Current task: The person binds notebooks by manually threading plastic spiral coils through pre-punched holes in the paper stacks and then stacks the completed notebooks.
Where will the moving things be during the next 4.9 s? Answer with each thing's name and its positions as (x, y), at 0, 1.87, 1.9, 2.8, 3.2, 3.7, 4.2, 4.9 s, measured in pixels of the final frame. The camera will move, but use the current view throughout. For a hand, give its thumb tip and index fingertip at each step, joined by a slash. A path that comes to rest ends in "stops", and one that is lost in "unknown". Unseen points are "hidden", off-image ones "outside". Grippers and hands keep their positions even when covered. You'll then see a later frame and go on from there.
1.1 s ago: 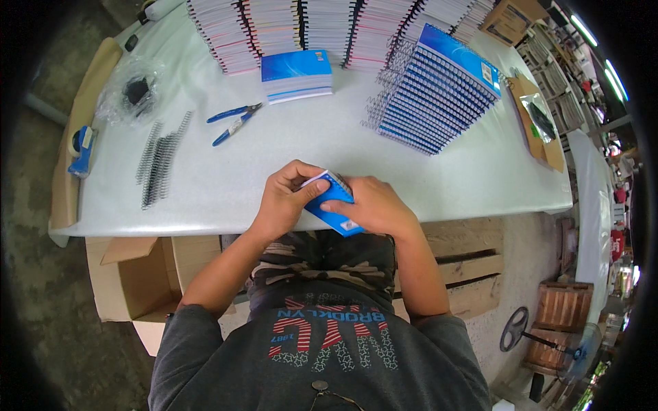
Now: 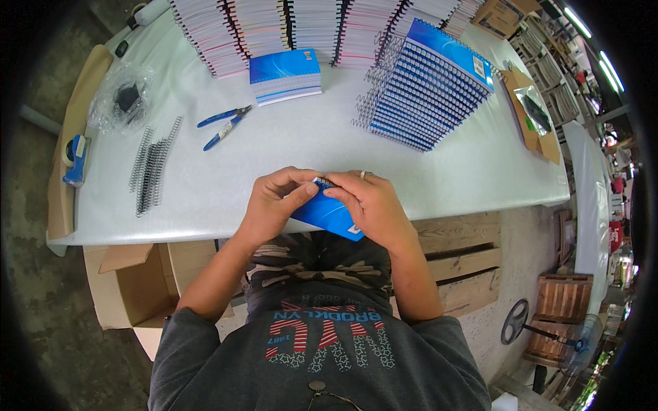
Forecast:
blue spiral notebook: (329, 211) (454, 49) stops
blue punched notebook: (285, 66) (285, 66) (285, 66) (321, 169) (326, 174) (323, 174) (460, 177) (466, 163)
blue punched notebook: hidden hidden hidden (282, 68) (282, 68) (282, 68) (282, 68) (309, 139)
black spiral coil: (141, 159) (141, 159) (141, 159) (141, 159) (141, 159) (144, 158) (176, 150) (297, 134)
left hand: (311, 184)/(315, 178) (356, 13)/(344, 18) (342, 15)/(329, 15) (293, 170)/(299, 156) (169, 147)/(161, 142) (156, 143)/(151, 147) (270, 102)/(264, 89) (292, 136)/(285, 154)
right hand: (330, 194)/(331, 179) (492, 102)/(506, 95) (496, 110)/(512, 103) (331, 175)/(327, 156) (333, 177)/(326, 165) (330, 177)/(324, 165) (470, 179)/(476, 177) (320, 191)/(327, 154)

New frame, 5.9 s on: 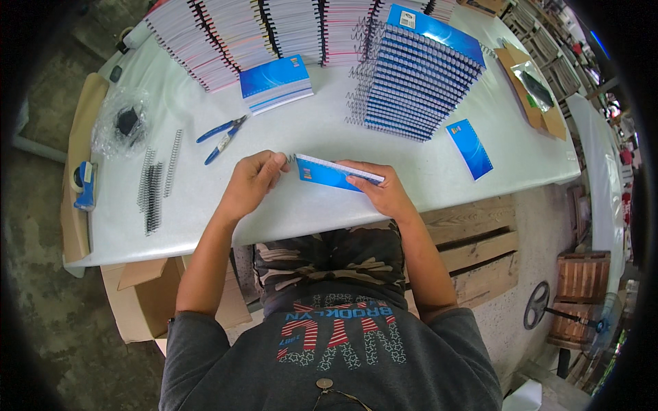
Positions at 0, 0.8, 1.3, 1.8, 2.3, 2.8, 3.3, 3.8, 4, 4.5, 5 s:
blue punched notebook: (337, 175) (323, 182) (322, 189) (310, 207) (303, 221) (301, 210) (344, 174) (329, 206) (326, 203) (339, 206) (498, 33)
black spiral coil: (287, 162) (269, 164) (243, 173) (256, 186) (266, 192) (276, 198) (337, 160) (339, 181) (337, 184) (353, 187) (395, 103)
left hand: (283, 157)/(283, 175) (289, 171)/(293, 157) (276, 196)/(290, 161) (299, 249)/(261, 192) (296, 213)/(234, 161) (318, 274)/(309, 225) (311, 221)/(300, 178) (306, 181)/(311, 172) (307, 184)/(313, 174) (317, 190)/(316, 165) unknown
right hand: (349, 180)/(340, 163) (341, 190)/(330, 171) (335, 196)/(326, 178) (320, 212)/(304, 196) (309, 226)/(292, 205) (301, 220)/(291, 194) (291, 230)/(322, 150) (325, 189)/(325, 181) (323, 189)/(326, 178) (338, 189)/(347, 168) unknown

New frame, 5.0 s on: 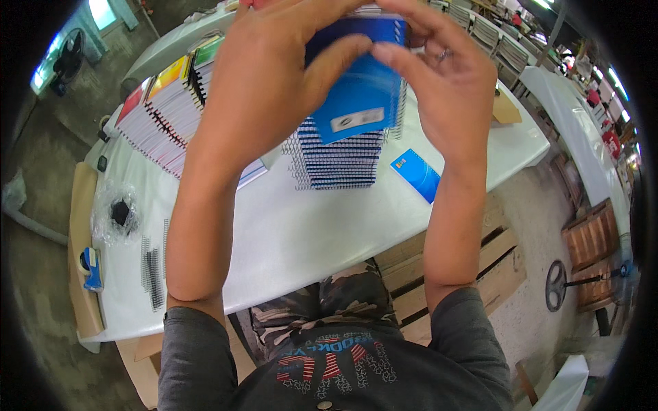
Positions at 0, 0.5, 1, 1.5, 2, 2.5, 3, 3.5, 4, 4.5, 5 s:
blue punched notebook: (418, 175) (418, 175) (418, 175) (423, 197) (387, 220) (330, 244) (323, 241) (265, 143) (226, 6) (230, 9) (203, 12)
blue punched notebook: (355, 82) (342, 84) (336, 86) stops
black spiral coil: (319, 170) (336, 101) (336, 101) hidden hidden hidden hidden hidden hidden hidden hidden
left hand: (349, 39)/outside (302, 79)/(292, 84) (255, 165)/(250, 160) (282, 222)/(281, 217) (306, 232)/(302, 215) (300, 250)/(305, 243) (293, 249)/(300, 249) (216, 151)/(221, 170) (196, 17)/(202, 23) (207, 20)/(203, 12) (175, 30)/(179, 39)
right hand: (384, 46)/outside (370, 89)/(375, 79) (425, 187)/(435, 174) (428, 207)/(458, 202) (400, 222)/(405, 215) (349, 243)/(345, 236) (355, 238)/(358, 234) (340, 217)/(332, 205) (326, 237)/(320, 232) (324, 237)/(318, 232) (319, 241)/(314, 234)

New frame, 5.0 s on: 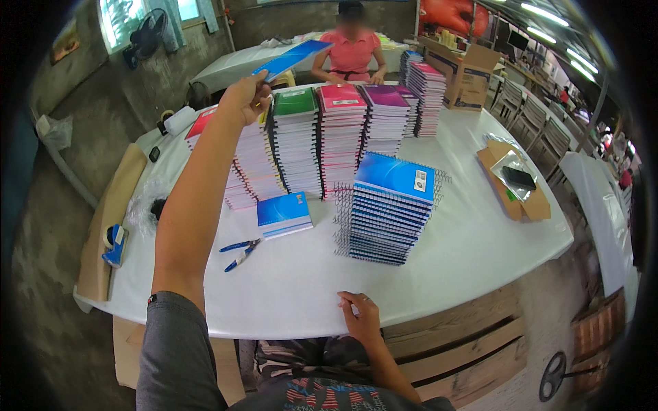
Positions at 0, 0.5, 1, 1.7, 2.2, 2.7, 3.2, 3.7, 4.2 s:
blue punched notebook: (293, 60) (273, 107) stops
blue punched notebook: (283, 209) (283, 209) (285, 207) (306, 295) (311, 294) (312, 292) (312, 292) (313, 296) (296, 322)
black spiral coil: (199, 260) (199, 260) (199, 260) (199, 260) (199, 251) (277, 286) (275, 282) (254, 283) hidden
left hand: (266, 70)/(267, 80) (250, 109)/(235, 118) (289, 222)/(285, 204) (285, 295)/(288, 276) (201, 252)/(194, 246) (273, 284)/(271, 293) (273, 274)/(270, 295) (278, 294)/(285, 274) (288, 320)/(253, 274)
right hand: (344, 301)/(342, 294) (346, 302)/(343, 296) (347, 300)/(344, 294) (316, 304)/(311, 290) (319, 298)/(314, 287) (323, 296)/(317, 285) (321, 297)/(315, 285) (319, 300)/(314, 288) (309, 326)/(294, 314)

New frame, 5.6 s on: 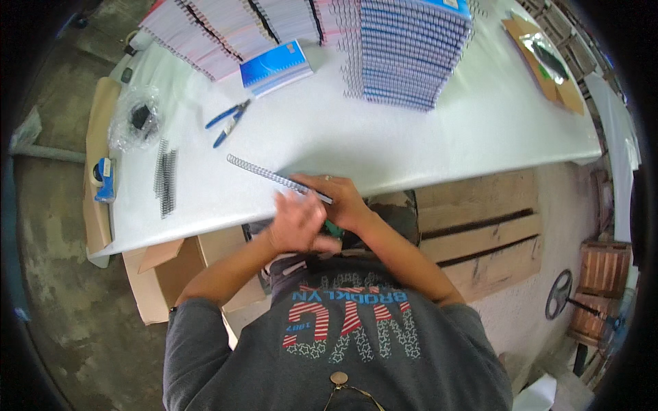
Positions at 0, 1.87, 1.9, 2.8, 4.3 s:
blue punched notebook: (311, 195) (236, 134) (235, 136) outside outside
black spiral coil: (276, 178) hidden hidden outside outside
left hand: (334, 251)/(317, 196) (235, 126)/(237, 113) (232, 128)/(234, 115) outside outside
right hand: (306, 196)/(298, 172) (247, 147)/(250, 137) (245, 149)/(248, 139) outside (494, 117)/(525, 93)

